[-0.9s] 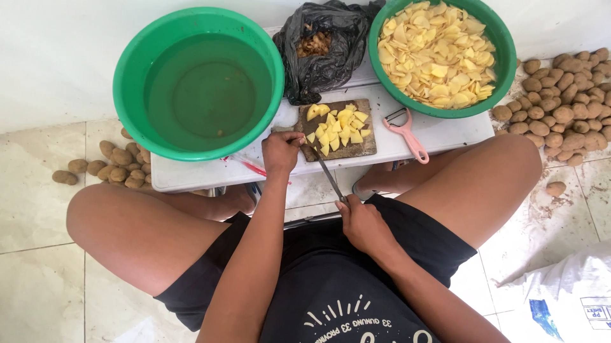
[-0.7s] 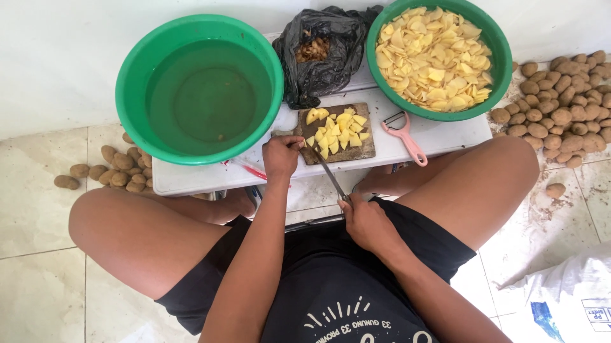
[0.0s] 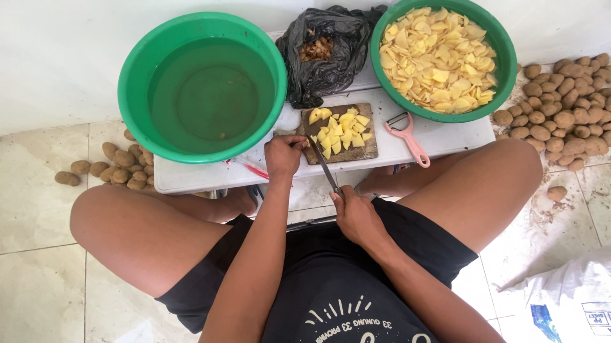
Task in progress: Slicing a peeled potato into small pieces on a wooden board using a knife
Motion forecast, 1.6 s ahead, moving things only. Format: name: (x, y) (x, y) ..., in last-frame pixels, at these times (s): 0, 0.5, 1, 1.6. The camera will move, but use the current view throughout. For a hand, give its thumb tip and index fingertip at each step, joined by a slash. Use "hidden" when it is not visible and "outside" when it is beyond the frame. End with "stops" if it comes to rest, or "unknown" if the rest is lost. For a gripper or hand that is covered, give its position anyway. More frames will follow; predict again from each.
right hand: (336, 192)/(340, 192) (332, 192)/(337, 195) (334, 203)/(342, 206) (341, 204)/(347, 205)

